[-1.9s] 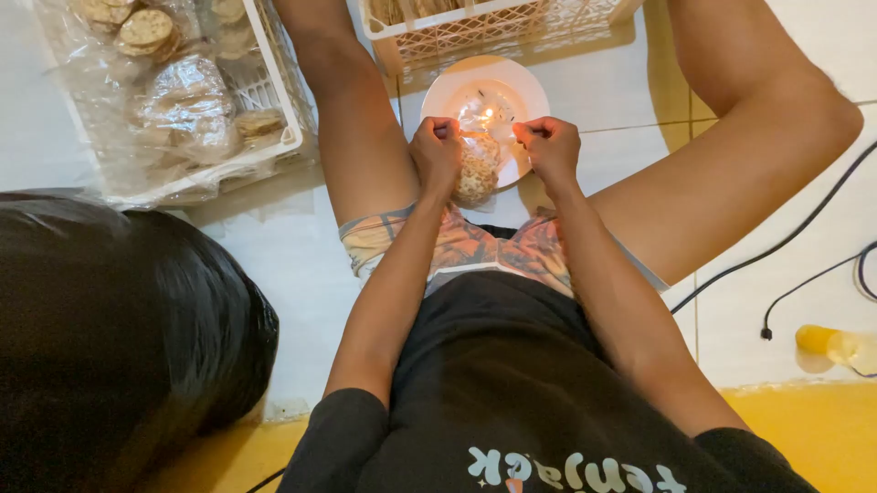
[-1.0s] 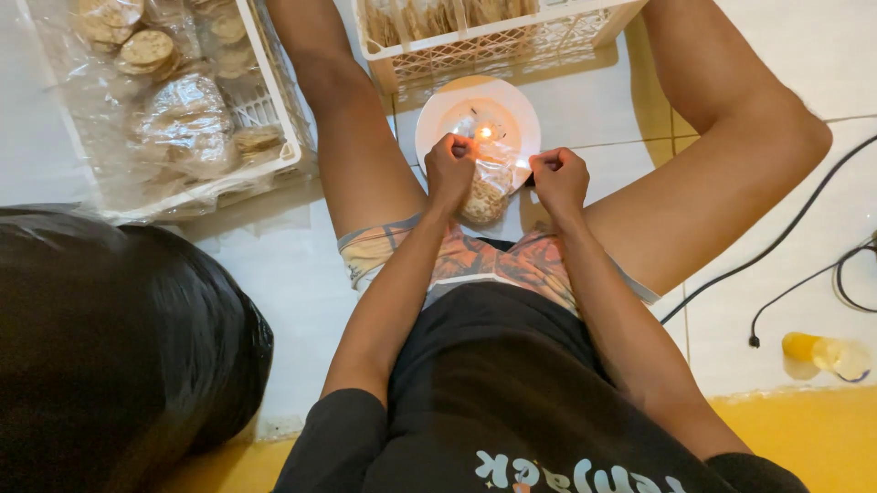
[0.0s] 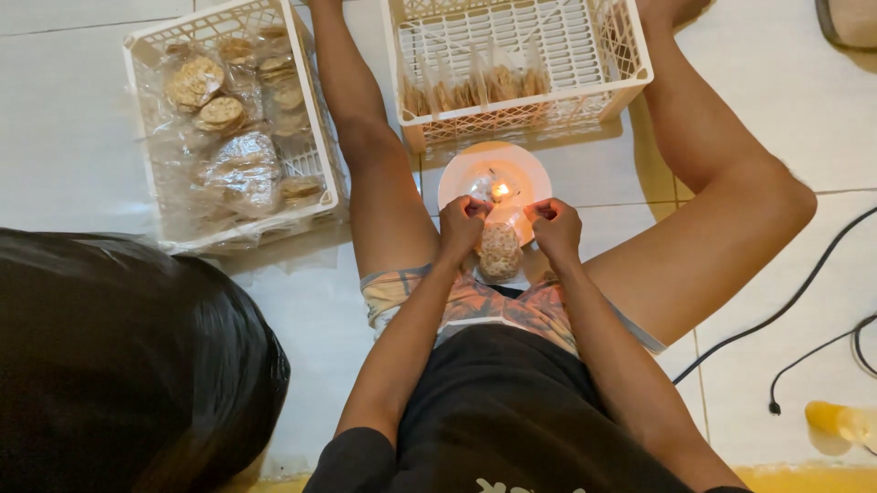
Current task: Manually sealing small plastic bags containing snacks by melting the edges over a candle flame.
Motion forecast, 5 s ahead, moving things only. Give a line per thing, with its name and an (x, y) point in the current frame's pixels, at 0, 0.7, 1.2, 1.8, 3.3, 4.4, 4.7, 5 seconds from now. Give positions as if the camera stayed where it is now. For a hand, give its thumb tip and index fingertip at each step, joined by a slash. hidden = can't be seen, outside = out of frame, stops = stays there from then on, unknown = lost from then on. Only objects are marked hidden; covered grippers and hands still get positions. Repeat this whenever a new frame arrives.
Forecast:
right hand: (528, 212)/(531, 212) (514, 220)/(515, 216) (509, 224)/(512, 221) (517, 205)/(517, 206) (540, 210)/(539, 209) (532, 216)/(532, 216) (527, 215)/(528, 215) (525, 215)/(524, 216)

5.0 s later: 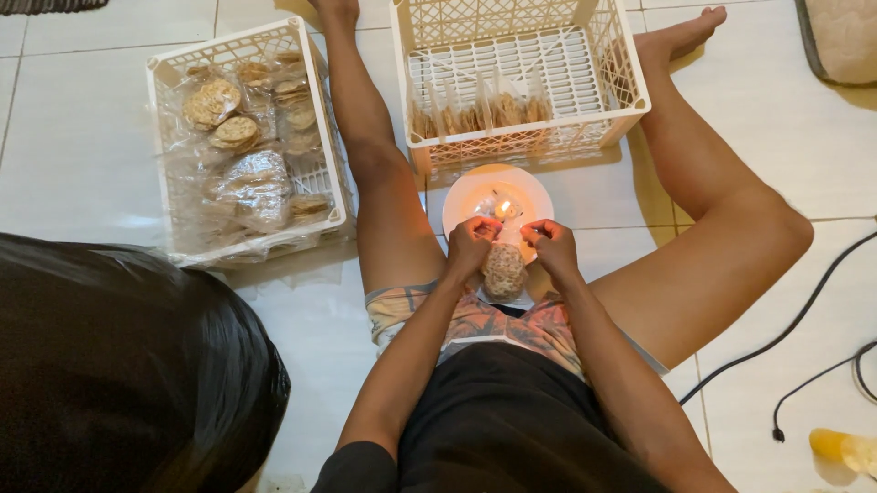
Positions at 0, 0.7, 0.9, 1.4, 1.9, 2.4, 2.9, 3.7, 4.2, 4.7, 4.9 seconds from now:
small clear plastic bag of round crackers: (504, 267) (501, 269) (501, 270) (501, 264) (494, 256) (499, 256) (489, 258) (487, 254) (487, 259) stops
left hand: (499, 229)/(500, 228) (498, 232)/(498, 231) (501, 234)/(500, 231) (489, 228)/(491, 232) (478, 221)/(481, 223) (481, 225)/(480, 227) (472, 223)/(471, 222) (470, 220)/(471, 219) (472, 223)/(471, 222) stops

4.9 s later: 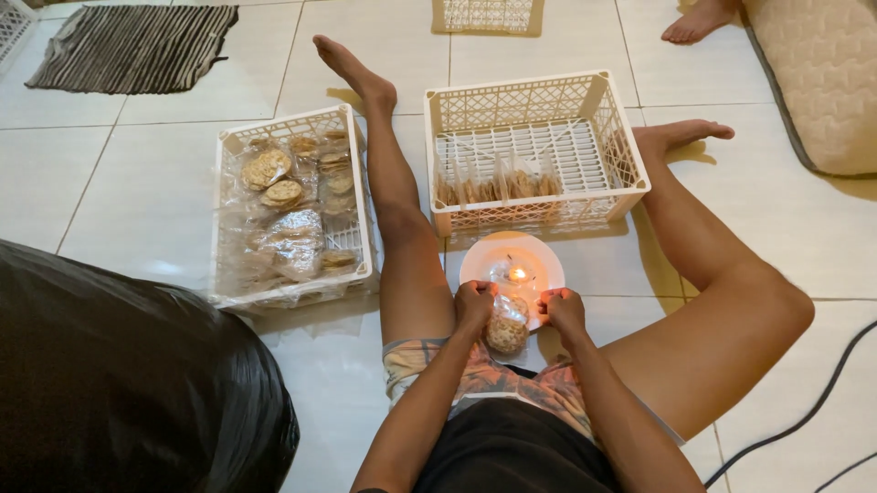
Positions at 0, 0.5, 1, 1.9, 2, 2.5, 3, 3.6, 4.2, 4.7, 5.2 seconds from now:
small clear plastic bag of round crackers: (508, 325) (505, 326) (508, 317) (510, 307) (512, 308) (517, 318) (513, 322) (509, 315) (510, 315) (506, 309) (518, 310)
left hand: (495, 288)/(492, 289) (495, 290)/(492, 292) (496, 280)/(494, 281) (504, 271)/(501, 273) (505, 272)/(503, 274) (511, 273)/(502, 277) (507, 283)/(507, 286) (511, 277)/(505, 283) (493, 284)/(493, 285) (486, 278)/(481, 272) (504, 275)/(496, 269)
right hand: (545, 297)/(543, 299) (527, 296)/(528, 298) (533, 292)/(535, 294) (541, 284)/(542, 290) (544, 287)/(544, 292) (540, 293)/(544, 296) (533, 290)/(533, 294) (527, 286)/(529, 288) (526, 279)/(528, 280) (523, 273)/(525, 276) (542, 274)/(542, 277)

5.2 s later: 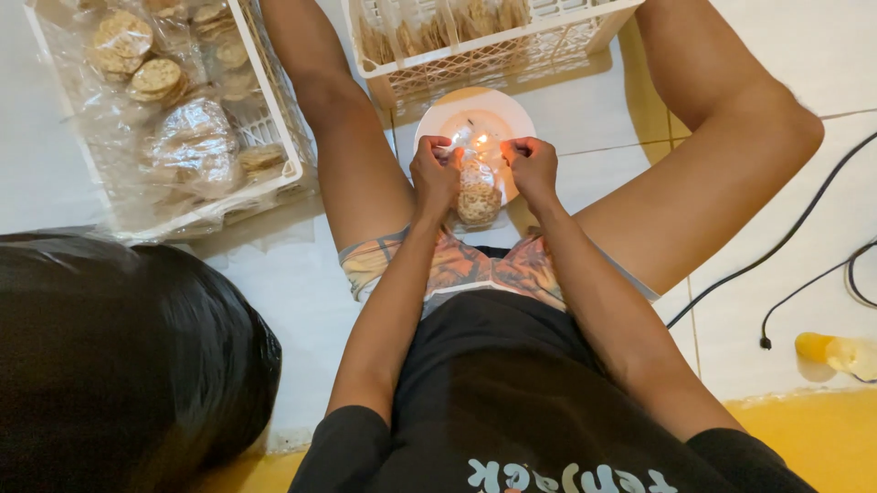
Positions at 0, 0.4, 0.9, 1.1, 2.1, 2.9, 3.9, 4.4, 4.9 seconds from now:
small clear plastic bag of round crackers: (478, 192) (493, 202) (489, 205) (489, 205) (489, 198) (484, 200) (480, 195) (484, 202) (480, 202)
left hand: (458, 151)/(448, 146) (482, 162)/(473, 162) (468, 164)/(469, 160) (467, 168)/(470, 167) (472, 157)/(475, 165) (471, 160)/(467, 161) (460, 154)/(458, 157) (474, 163)/(467, 167) (476, 166)/(470, 170)
right hand: (502, 144)/(503, 148) (509, 154)/(516, 146) (495, 162)/(498, 157) (496, 160)/(499, 158) (507, 156)/(507, 159) (501, 160)/(500, 154) (492, 148)/(495, 149) (490, 154)/(504, 140) (487, 162)/(490, 162)

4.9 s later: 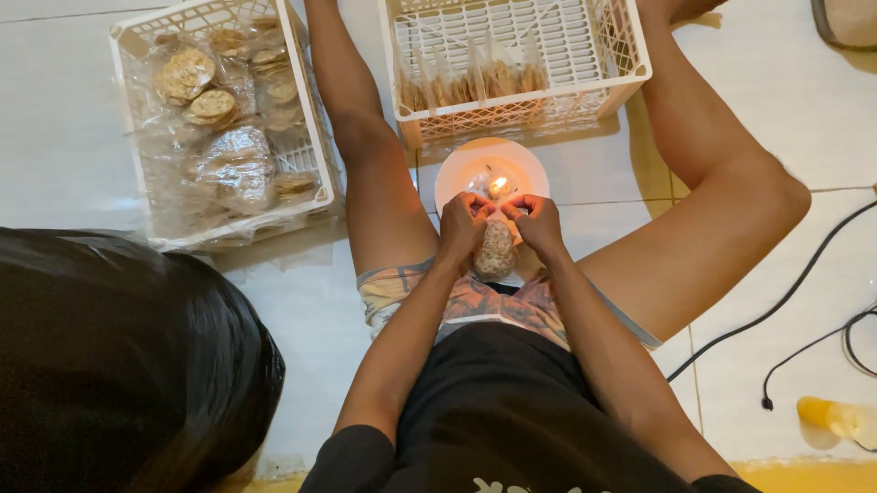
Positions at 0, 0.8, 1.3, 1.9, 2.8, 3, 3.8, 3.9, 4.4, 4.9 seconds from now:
small clear plastic bag of round crackers: (495, 245) (483, 245) (477, 240) (479, 228) (497, 234) (500, 234) (501, 236) (501, 236) (497, 236) (481, 227)
left hand: (494, 211)/(489, 214) (474, 206)/(474, 197) (455, 198)/(454, 189) (457, 190)/(451, 183) (483, 192)/(475, 188) (490, 194)/(485, 186) (503, 203)/(497, 202) (502, 203)/(497, 202) (484, 203)/(483, 198) (464, 189)/(461, 188)
right hand: (504, 209)/(507, 209) (505, 207)/(509, 206) (505, 201)/(509, 200) (507, 191)/(511, 193) (538, 208)/(537, 208) (529, 195)/(535, 181) (508, 202)/(513, 202) (508, 202)/(514, 203) (518, 198)/(517, 202) (512, 194)/(510, 195)

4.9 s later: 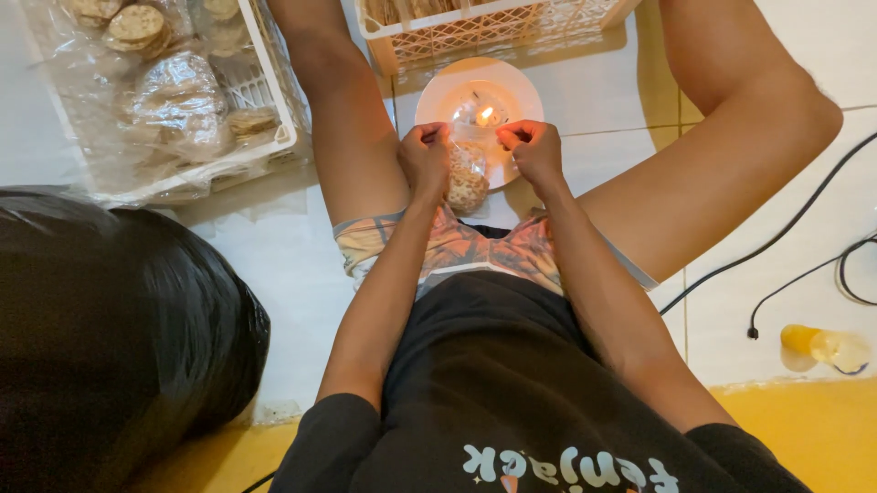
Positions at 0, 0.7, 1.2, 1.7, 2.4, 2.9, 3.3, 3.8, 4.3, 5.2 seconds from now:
small clear plastic bag of round crackers: (467, 175) (471, 167) (483, 172) (495, 180) (495, 190) (495, 190) (494, 192) (491, 196) (493, 198) (486, 195)
left hand: (446, 131)/(443, 129) (447, 124)/(444, 122) (466, 125)/(461, 124) (483, 136)/(480, 136) (487, 145)/(484, 142) (486, 147)/(483, 146) (488, 151)/(486, 153) (487, 152)/(487, 151) (496, 151)/(494, 157) (486, 154)/(485, 159)
right hand: (502, 135)/(499, 137) (507, 123)/(508, 126) (530, 136)/(527, 136) (529, 138)/(528, 123) (499, 150)/(503, 146) stops

